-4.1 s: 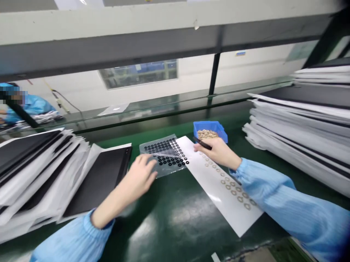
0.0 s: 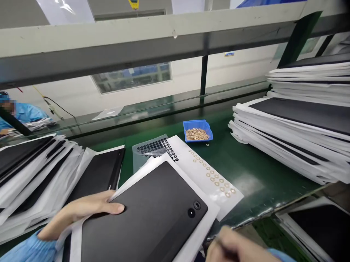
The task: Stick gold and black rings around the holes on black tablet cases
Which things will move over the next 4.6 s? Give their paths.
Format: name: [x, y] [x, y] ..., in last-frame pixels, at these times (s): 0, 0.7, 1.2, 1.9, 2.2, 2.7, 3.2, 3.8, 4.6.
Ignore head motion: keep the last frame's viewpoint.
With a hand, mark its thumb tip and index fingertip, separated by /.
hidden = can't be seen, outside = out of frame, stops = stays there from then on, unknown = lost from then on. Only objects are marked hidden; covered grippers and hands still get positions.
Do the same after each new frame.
black tweezers: hidden [208, 148] [212, 148] [220, 185] [220, 184] [219, 184] [219, 184] [220, 184] [227, 190]
black tablet case on white wrap: [139, 222] [147, 195] stops
gold ring: hidden hidden [195, 164] [197, 201] [197, 202] [196, 202] [196, 202] [196, 201] [198, 199]
left hand: [123, 209]/[129, 206] [194, 175]/[192, 175] [193, 174]/[193, 174] [177, 225]/[201, 215] [176, 228]/[199, 216] [175, 228]/[198, 217] [177, 228]/[199, 216] [176, 223]/[199, 216] [181, 222]/[199, 207]

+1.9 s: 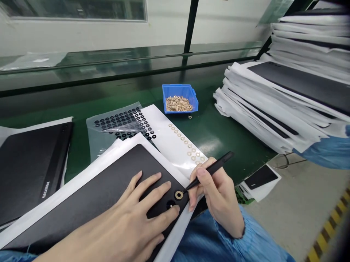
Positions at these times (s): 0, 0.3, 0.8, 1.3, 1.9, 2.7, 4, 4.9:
black tweezers: [209, 171] [208, 170] [208, 171] [207, 170] [208, 171] [218, 178] [211, 83] [175, 75]
gold ring: [179, 194] [178, 195] [178, 195] [178, 195] [178, 195] [181, 193] [184, 104] hidden
left hand: [152, 225]/[184, 209] [152, 226]/[180, 208] [151, 226]/[179, 208] [152, 226]/[180, 208] [152, 220]/[180, 207] [158, 218]/[181, 197] [142, 203]/[152, 170] [135, 187]/[137, 148]
right hand: [198, 168]/[199, 177] [198, 169]/[198, 178] [197, 168]/[198, 178] [196, 168]/[198, 178] [196, 167]/[198, 178] [200, 176]/[199, 182] [196, 89]/[198, 95] [170, 75]/[170, 80]

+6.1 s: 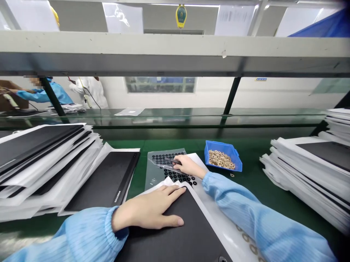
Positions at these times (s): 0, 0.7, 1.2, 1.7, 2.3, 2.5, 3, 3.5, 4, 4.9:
black tweezers: [176, 162] [175, 164] [176, 167] [176, 162] [176, 164] [176, 165] [178, 160] [200, 185] [231, 239] [228, 242]
clear sheet of black rings: [167, 167] [167, 167] [169, 158] [167, 156] [169, 156] [171, 156] [172, 160] [169, 162] stops
black ring: hidden hidden hidden hidden hidden hidden hidden [197, 205] outside outside
left hand: [183, 226]/[185, 188] [176, 192]/[179, 187] [170, 175]/[165, 183] [172, 166]/[174, 169] [172, 167]/[174, 169] [172, 168]/[174, 170] [174, 169]/[175, 172] [166, 201]/[164, 198] [185, 259]/[194, 237] [184, 260]/[195, 238]
right hand: [170, 166]/[171, 163] [171, 170]/[170, 167] [171, 176]/[170, 172] [171, 168]/[174, 169] [171, 167]/[174, 168] [171, 167]/[174, 169] [173, 164]/[176, 167] [199, 202]/[204, 209] outside [224, 261]/outside

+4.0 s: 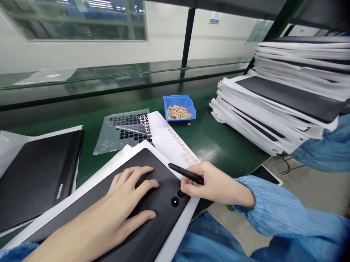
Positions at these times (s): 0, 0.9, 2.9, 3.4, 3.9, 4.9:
black tweezers: [186, 173] [184, 176] [163, 130] [197, 144] [200, 141] [198, 184]
black tablet case on white wrap: [112, 211] [112, 211] hidden [26, 176] stops
gold ring: hidden hidden hidden hidden [185, 155] [173, 213]
right hand: [187, 190]/[187, 194] [182, 191]/[188, 190] [150, 132]/[160, 144] [188, 139]/[193, 145] [191, 140]/[195, 145] [183, 184]/[187, 195]

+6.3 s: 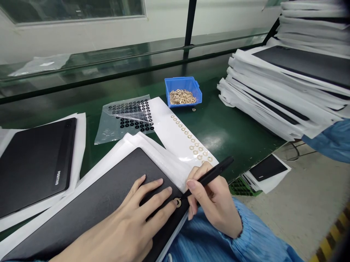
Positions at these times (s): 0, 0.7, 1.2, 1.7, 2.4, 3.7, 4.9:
black tweezers: [208, 178] [216, 183] [222, 196] [218, 65] [175, 76] [134, 119] [135, 106]
clear sheet of black rings: [125, 119] [125, 119] [125, 119] [125, 119] [125, 119] [112, 116] [107, 118]
gold ring: [177, 202] [178, 201] [177, 202] [191, 87] hidden hidden hidden
left hand: [141, 221]/[178, 203] [144, 224]/[180, 204] [142, 218]/[173, 199] [146, 212]/[180, 199] [123, 130]/[125, 137] [130, 125]/[134, 130] [129, 130]/[125, 145]
right hand: [190, 181]/[194, 189] [195, 185]/[197, 190] [189, 200]/[194, 202] [202, 73]/[205, 77] [174, 79]/[171, 82] [130, 123]/[137, 129] [135, 124]/[138, 129]

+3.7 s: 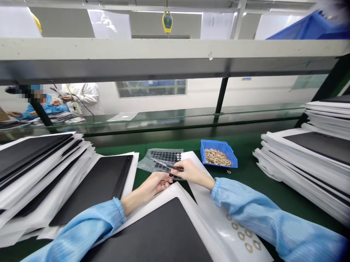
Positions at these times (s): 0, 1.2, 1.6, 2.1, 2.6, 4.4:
black tweezers: [176, 168] [183, 160] [228, 255] outside outside [230, 177]
clear sheet of black rings: [161, 162] [161, 164] [166, 170] [166, 170] [166, 170] hidden
black ring: hidden [176, 176] outside outside outside hidden
left hand: [172, 172]/[173, 178] [171, 177]/[165, 190] [177, 248]/[171, 238] [183, 247]/[176, 247] [182, 245]/[175, 246] unknown
right hand: [173, 171]/[177, 178] [179, 174]/[181, 179] outside outside outside [216, 171]/[216, 192]

